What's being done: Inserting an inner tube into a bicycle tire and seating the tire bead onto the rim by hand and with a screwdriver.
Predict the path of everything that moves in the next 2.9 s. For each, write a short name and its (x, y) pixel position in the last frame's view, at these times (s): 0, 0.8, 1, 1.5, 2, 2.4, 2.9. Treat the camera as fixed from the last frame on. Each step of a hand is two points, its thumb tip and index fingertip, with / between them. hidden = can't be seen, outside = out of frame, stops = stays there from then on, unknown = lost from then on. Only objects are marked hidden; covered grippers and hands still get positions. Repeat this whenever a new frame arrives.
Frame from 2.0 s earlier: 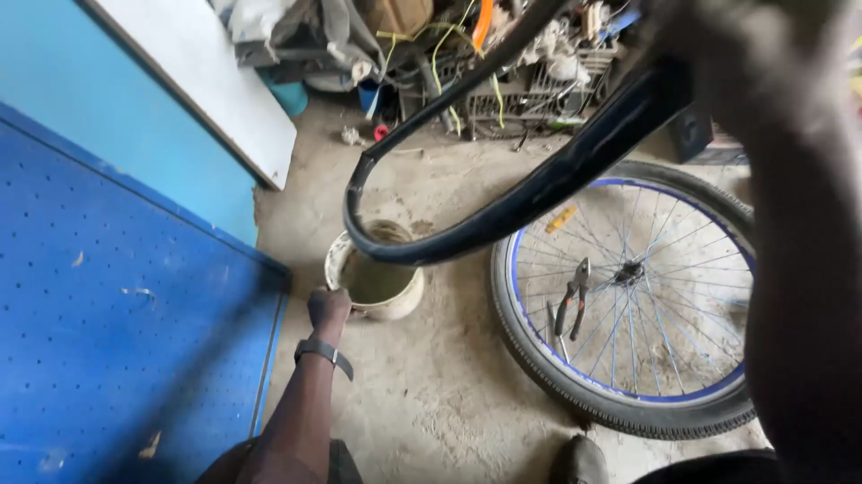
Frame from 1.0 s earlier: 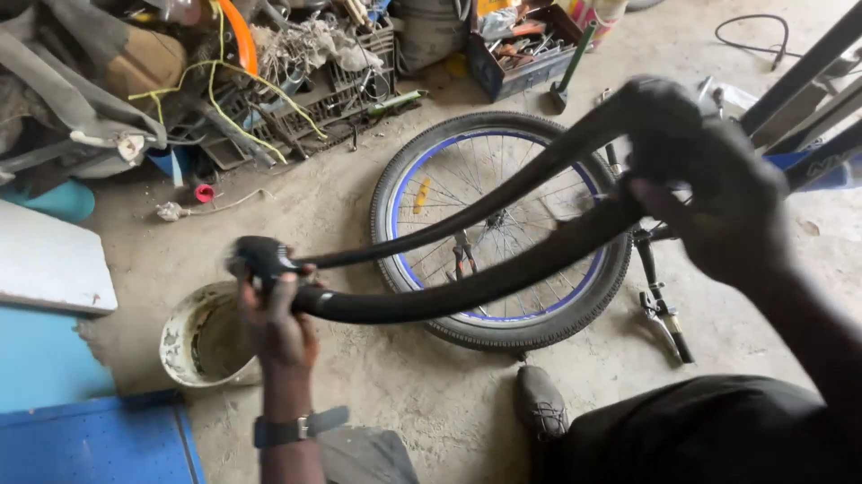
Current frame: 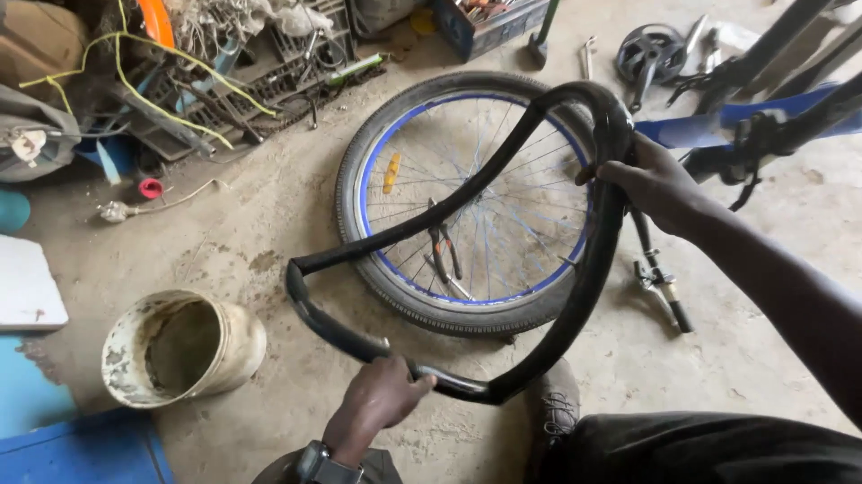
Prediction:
black inner tube: (559, 333) (557, 258) (575, 252) (575, 242) (475, 183) (479, 178) (481, 165)
pliers with orange and black handles: (442, 245) (442, 245) (440, 239) (434, 366) stops
left hand: (430, 372)/(412, 381) (467, 254)/(429, 244) (454, 260)/(432, 249) (406, 385)/(414, 341) (337, 306)/(316, 285) (301, 263)/(301, 265) (273, 236)/(282, 218)
right hand: (595, 182)/(593, 166) (553, 232)/(555, 217) (574, 235)/(576, 220) (570, 229)/(568, 219) (574, 241)/(584, 224) (604, 234)/(608, 212) (694, 229)/(700, 212)

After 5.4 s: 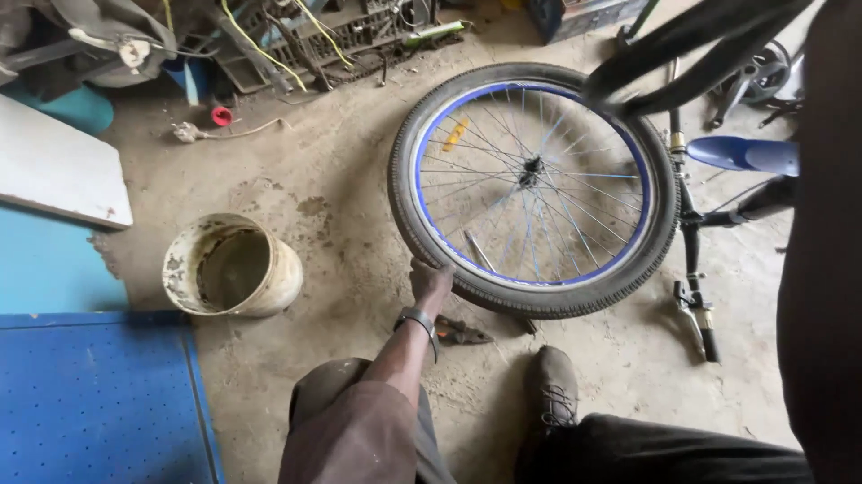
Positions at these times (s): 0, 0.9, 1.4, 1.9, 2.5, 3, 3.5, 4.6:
black inner tube: (680, 60) (638, 83) (589, 123) (548, 156) (608, 151) (615, 180) (618, 168) (503, 299)
left hand: (454, 267)/(427, 264) (448, 261)/(408, 245) (444, 264)/(408, 246) (429, 256)/(425, 232) (497, 294)/(484, 275) (548, 280)/(535, 257) (462, 204)/(472, 206) (422, 223)/(386, 207)
right hand: (748, 187)/(742, 175) (744, 59)/outside (717, 130)/(730, 86) (597, 182)/(580, 142) (633, 215)/(634, 209) (642, 204)/(645, 199) (599, 193)/(628, 184) (628, 265)/(631, 268)

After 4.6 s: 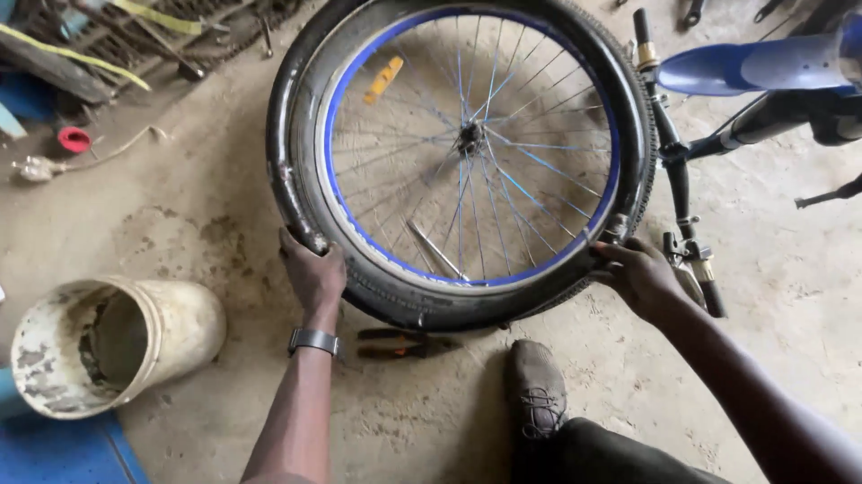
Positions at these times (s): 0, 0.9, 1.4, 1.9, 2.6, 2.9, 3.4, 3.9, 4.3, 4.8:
black inner tube: (451, 319) (474, 347) (505, 230) (455, 218) (421, 204) (426, 214) (436, 229) (434, 240) (400, 225) (393, 244)
left hand: (333, 244)/(285, 232) (385, 248)/(369, 204) (478, 301)/(448, 228) (413, 252)/(398, 199) (330, 226)/(316, 175) (321, 232)/(313, 177) (319, 232)/(308, 175) (314, 228)/(299, 170) (297, 235)/(277, 179) (343, 259)/(329, 204)
right hand: (598, 245)/(603, 245) (545, 278)/(554, 272) (493, 248)/(501, 232) (524, 250)/(523, 226) (497, 305)/(494, 277) (517, 263)/(516, 237) (506, 291)/(500, 262) (495, 301)/(491, 285) (550, 269)/(547, 257) (542, 265)/(537, 245)

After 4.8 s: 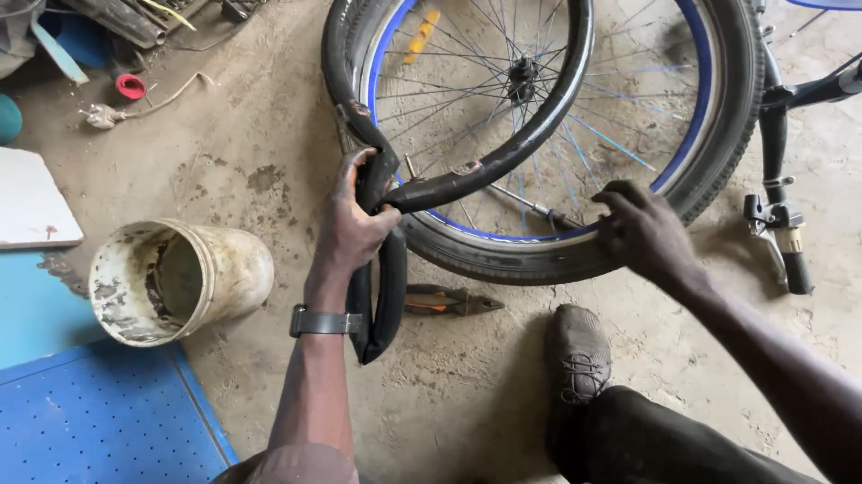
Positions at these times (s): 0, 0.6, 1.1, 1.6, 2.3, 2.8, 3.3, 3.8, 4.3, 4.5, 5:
black inner tube: (438, 188) (449, 196) (575, 182) (586, 235) (577, 236) (527, 213) (516, 212) (513, 207) (511, 237) (502, 243) (456, 245)
left hand: (385, 202)/(371, 143) (421, 212)/(413, 146) (485, 248)/(461, 188) (365, 36)/outside (467, 250)/(490, 234) (472, 243)/(477, 234) (498, 279)/(505, 259) (495, 279)/(506, 259) (503, 279)/(513, 264) (519, 273)/(527, 257) (514, 273)/(517, 272)
right hand: (598, 219)/(594, 196) (626, 182)/(625, 164) (596, 65)/(605, 55) (794, 134)/(793, 133) (688, 172)/(762, 130) (555, 222)/(562, 201) (569, 216)/(575, 197) (582, 187)/(587, 176) (565, 232)/(555, 216) (561, 239)/(555, 226) (548, 291)/(547, 267)

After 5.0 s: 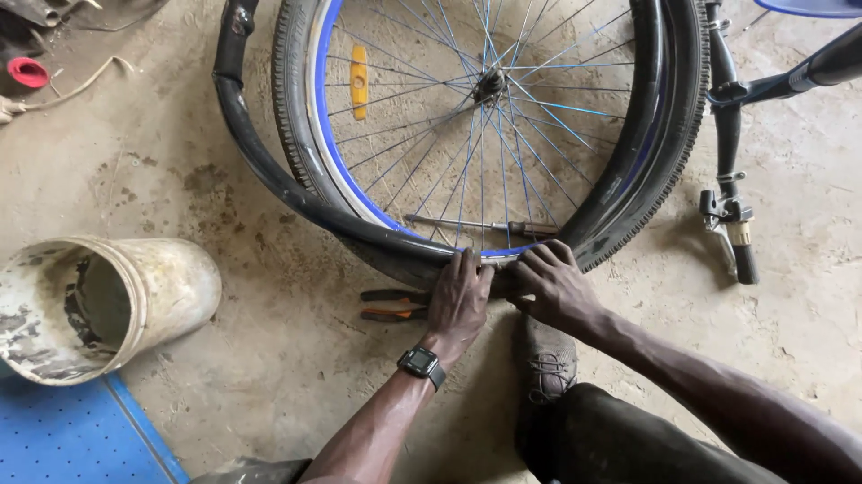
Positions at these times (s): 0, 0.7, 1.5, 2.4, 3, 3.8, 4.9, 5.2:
black inner tube: (418, 249) (400, 249) (395, 245) (391, 241) (391, 247) (404, 259) stops
left hand: (479, 278)/(482, 276) (465, 297)/(474, 274) (468, 300)/(477, 272) (484, 269)/(479, 237) (488, 274)/(486, 248) (505, 264)/(493, 260) (515, 266)/(501, 251) (516, 269)/(504, 245)
right hand: (513, 294)/(512, 269) (528, 298)/(530, 258) (550, 291)/(541, 263) (507, 299)/(509, 289) (511, 302)/(506, 287) (530, 309)/(515, 289) (528, 297)/(523, 273) (533, 288)/(529, 277)

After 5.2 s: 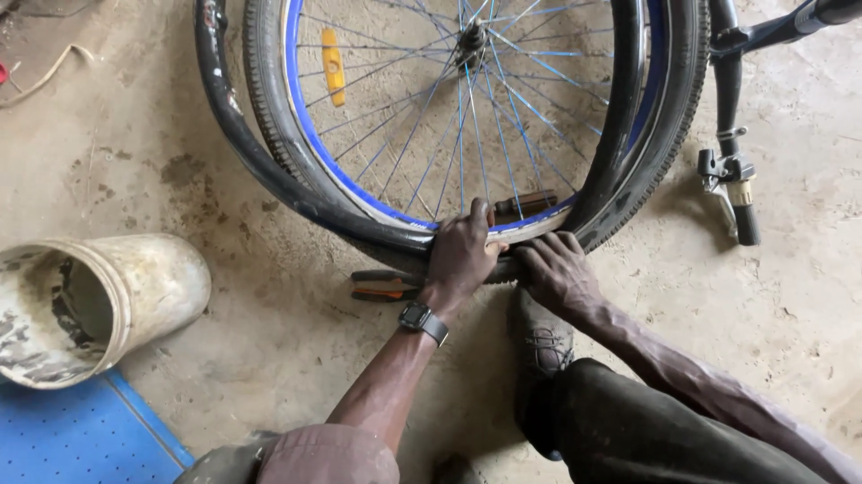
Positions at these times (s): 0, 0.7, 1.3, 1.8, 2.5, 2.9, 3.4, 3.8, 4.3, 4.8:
left hand: (505, 246)/(491, 221) (520, 240)/(505, 213) (520, 235)/(514, 205) (521, 235)/(517, 215) (533, 227)/(528, 206) (530, 204)/(525, 210) (522, 205)/(521, 211) (511, 211)/(511, 217) (505, 217)/(502, 220) (507, 210)/(502, 214)
right hand: (525, 264)/(519, 253) (532, 252)/(529, 240) (542, 239)/(538, 238) (544, 242)/(538, 244) (556, 227)/(555, 232) (547, 230)/(555, 233) (541, 241)/(546, 235) (528, 254)/(525, 248) (524, 289)/(517, 247) (526, 296)/(507, 252)

